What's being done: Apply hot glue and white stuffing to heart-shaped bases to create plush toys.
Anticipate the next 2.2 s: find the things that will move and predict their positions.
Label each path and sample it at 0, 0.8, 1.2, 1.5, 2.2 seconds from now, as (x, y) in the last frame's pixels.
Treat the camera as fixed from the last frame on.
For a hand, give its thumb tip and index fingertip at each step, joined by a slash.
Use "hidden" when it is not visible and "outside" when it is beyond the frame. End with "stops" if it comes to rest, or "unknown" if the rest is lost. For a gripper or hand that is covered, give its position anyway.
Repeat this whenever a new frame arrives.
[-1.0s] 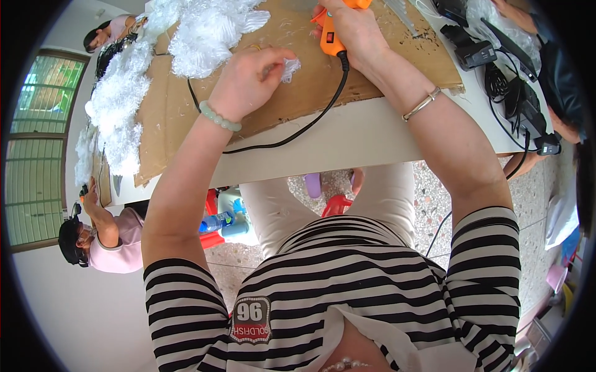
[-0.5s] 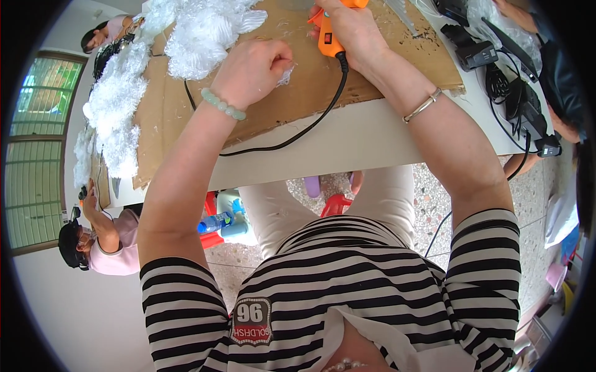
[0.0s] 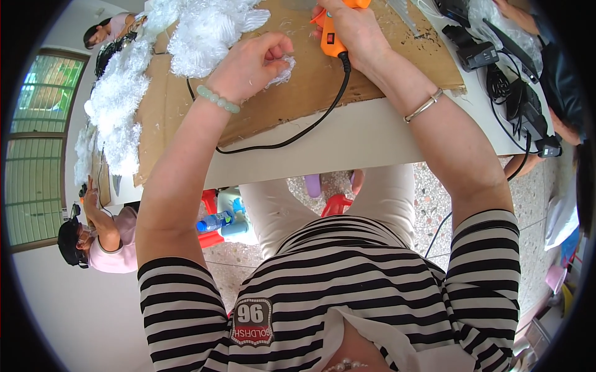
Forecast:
orange hot glue gun: (335, 20) (311, 31) (310, 32) (309, 33) (315, 27)
small white fringed fabric piece: (283, 72) (276, 72) (269, 72) (269, 70) (258, 73)
left hand: (284, 61)/(282, 57) (262, 70)/(273, 68) (238, 77)/(253, 67) (250, 91)/(267, 81) (224, 78)/(239, 69)
right hand: outside (289, 16)/(287, 30) (287, 19)/(287, 31) (287, 21)/(283, 30) (289, 18)/(291, 26)

